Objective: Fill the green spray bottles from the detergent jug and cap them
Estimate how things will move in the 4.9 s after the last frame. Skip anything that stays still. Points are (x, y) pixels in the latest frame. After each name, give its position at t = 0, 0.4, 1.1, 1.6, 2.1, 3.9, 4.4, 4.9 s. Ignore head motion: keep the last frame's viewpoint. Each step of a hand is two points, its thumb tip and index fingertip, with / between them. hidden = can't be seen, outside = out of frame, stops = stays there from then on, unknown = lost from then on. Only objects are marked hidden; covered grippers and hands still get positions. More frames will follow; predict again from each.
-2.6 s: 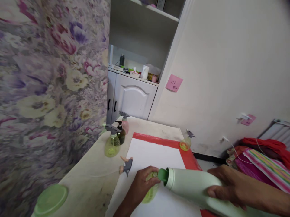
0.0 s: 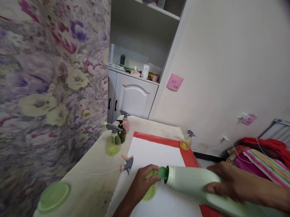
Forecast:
pale green detergent jug: (204, 189) (203, 189) (203, 189) (201, 192) (196, 182) (164, 151) stops
grey and peach spray head: (128, 164) (128, 164) (128, 164) (128, 164) (128, 164) (126, 165) (127, 163) (153, 154)
left hand: (160, 178)/(162, 174) (160, 178)/(161, 174) (160, 178)/(161, 173) (158, 175)/(160, 171) (156, 177)/(159, 172) (119, 174)/(125, 167) (124, 172)/(126, 165) (166, 166)/(154, 155)
right hand: (206, 188)/(210, 189) (206, 188)/(213, 191) (206, 187)/(210, 188) (204, 189)/(207, 194) (206, 173)/(210, 184) unknown

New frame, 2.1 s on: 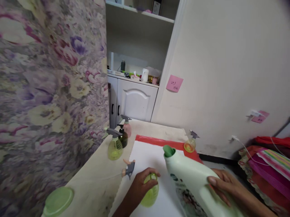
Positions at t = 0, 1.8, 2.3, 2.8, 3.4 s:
pale green detergent jug: (197, 188) (166, 154) stops
green spray bottle: (150, 192) hidden hidden hidden (176, 207)
grey and peach spray head: (130, 169) (128, 169) (128, 168) (147, 160) (178, 181)
left hand: (156, 182)/(159, 177) (121, 179)/(128, 171) (124, 177)/(127, 170) (160, 172)/(149, 160) (191, 190)/(179, 179)

